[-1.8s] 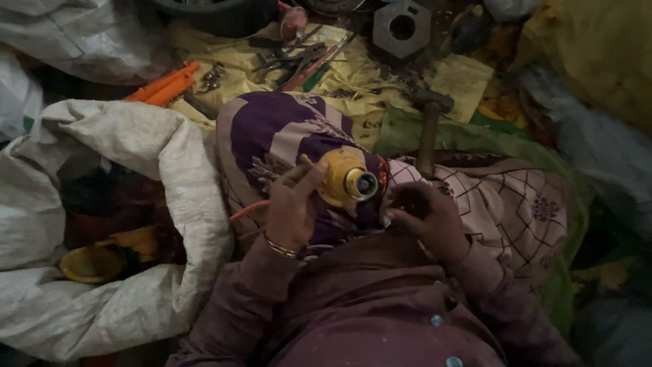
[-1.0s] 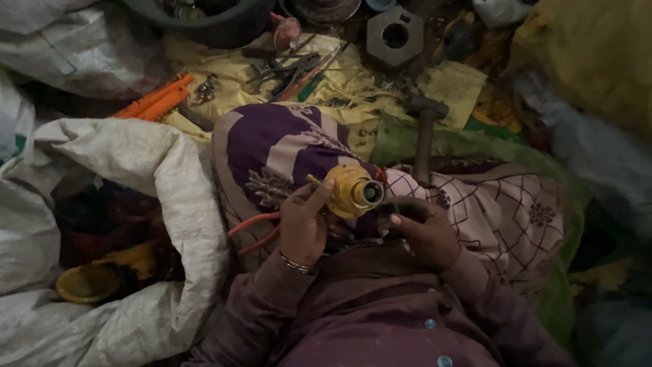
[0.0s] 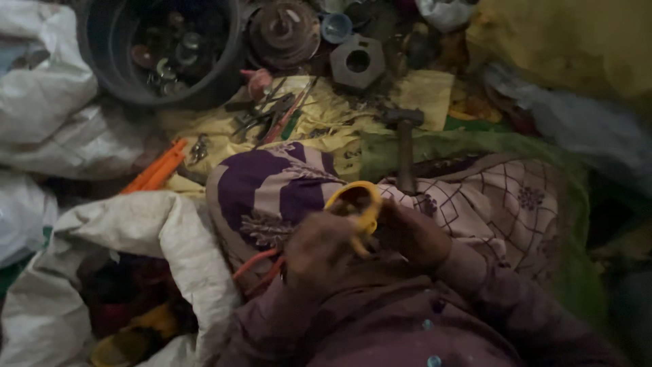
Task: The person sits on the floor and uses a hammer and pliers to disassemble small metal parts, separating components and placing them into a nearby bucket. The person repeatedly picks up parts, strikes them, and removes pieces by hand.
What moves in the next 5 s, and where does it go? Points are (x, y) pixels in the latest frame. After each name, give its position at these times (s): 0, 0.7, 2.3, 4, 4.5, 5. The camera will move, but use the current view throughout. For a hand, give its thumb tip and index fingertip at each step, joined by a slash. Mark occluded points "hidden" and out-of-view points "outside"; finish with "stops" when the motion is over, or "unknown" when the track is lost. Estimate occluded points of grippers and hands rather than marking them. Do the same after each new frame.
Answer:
yellow plastic housing with metal core: (354, 209) (147, 270) (150, 280) hidden hidden hidden
small silver piston: hidden hidden hidden hidden (365, 145) (400, 72)
left hand: (357, 234)/(349, 221) (132, 309)/(97, 310) (256, 200)/(240, 190) unknown
right hand: (393, 201)/(362, 204) (437, 151)/(431, 150) (476, 50)/(458, 56) (383, 112)/(386, 117) (380, 124)/(361, 128) (389, 95)/(405, 65)

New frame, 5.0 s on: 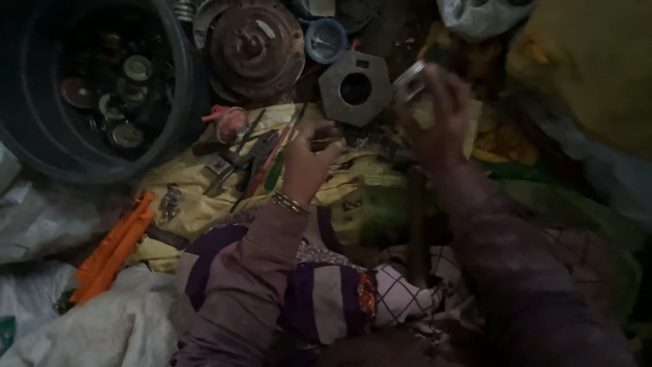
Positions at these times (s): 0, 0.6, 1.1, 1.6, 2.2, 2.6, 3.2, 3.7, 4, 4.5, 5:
small silver piston: (411, 83) (403, 86) (399, 86) (394, 100) (365, 122) (383, 102) (381, 106) (374, 112) (373, 121) (367, 123) (375, 124)
left hand: (341, 142)/(335, 123) (361, 156)/(357, 148) (358, 156)/(352, 149) (355, 153)/(352, 148) (355, 145)/(357, 140) (358, 148)/(359, 141) (365, 150)/(364, 145) (363, 149)/(360, 144) (357, 146)/(351, 141) (349, 147)/(340, 137) (346, 136)/(336, 130)
right hand: (396, 110)/(418, 76) (389, 107)/(405, 77) (395, 95)/(416, 74) (395, 93)/(400, 84) (374, 124)/(370, 106) (376, 124)/(394, 88) (373, 124)/(391, 97) (369, 130)/(388, 106) (371, 132)/(388, 112) (371, 132)/(384, 118) (387, 112)/(393, 130)

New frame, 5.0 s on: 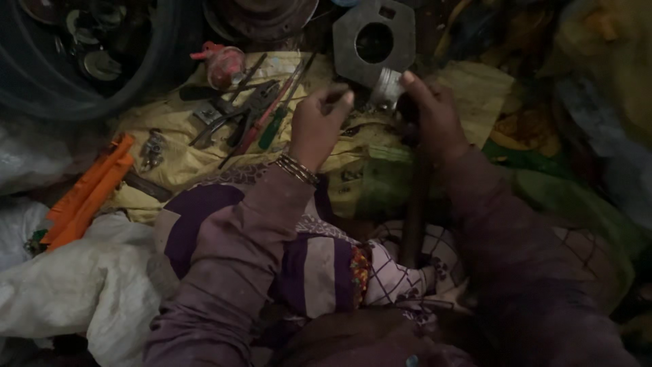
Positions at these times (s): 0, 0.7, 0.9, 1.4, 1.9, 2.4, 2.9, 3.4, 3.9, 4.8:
small silver piston: (387, 89) (361, 100) (366, 103) (398, 84) (460, 34) (452, 41) (442, 45) (444, 39) (436, 44) (419, 67)
left hand: (353, 99)/(343, 90) (334, 88)/(359, 94) (337, 85)/(362, 90) (364, 94)/(363, 76) (374, 99)/(371, 84) (376, 105)/(371, 91) (377, 105)/(373, 91) (377, 109)/(372, 94) (377, 112)/(372, 96) (365, 99)/(365, 103)
right hand: (403, 77)/(405, 99) (387, 103)/(391, 90) (397, 90)/(386, 94) (411, 95)/(414, 72) (434, 69)/(469, 36) (428, 76)/(458, 44) (416, 79)/(444, 50) (418, 75)/(446, 46) (413, 73)/(437, 49) (431, 73)/(425, 64)

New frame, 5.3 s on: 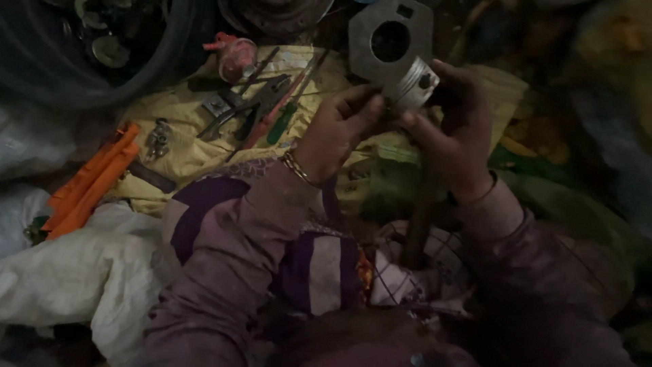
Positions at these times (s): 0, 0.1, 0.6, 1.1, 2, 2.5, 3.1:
small silver piston: (414, 86) (401, 97) (407, 192) (383, 256) (393, 276) (382, 293) (379, 272)
left hand: (377, 104)/(397, 96) (369, 107)/(395, 103) (378, 191)/(401, 159) (369, 265)/(382, 219) (375, 276)/(404, 243) (393, 327)/(391, 259) (401, 300)/(393, 247)
right hand: (408, 115)/(431, 71) (395, 130)/(426, 82) (394, 222)/(440, 194) (382, 285)/(415, 258) (406, 296)/(419, 286) (412, 296)/(414, 290) (412, 280)/(400, 264)

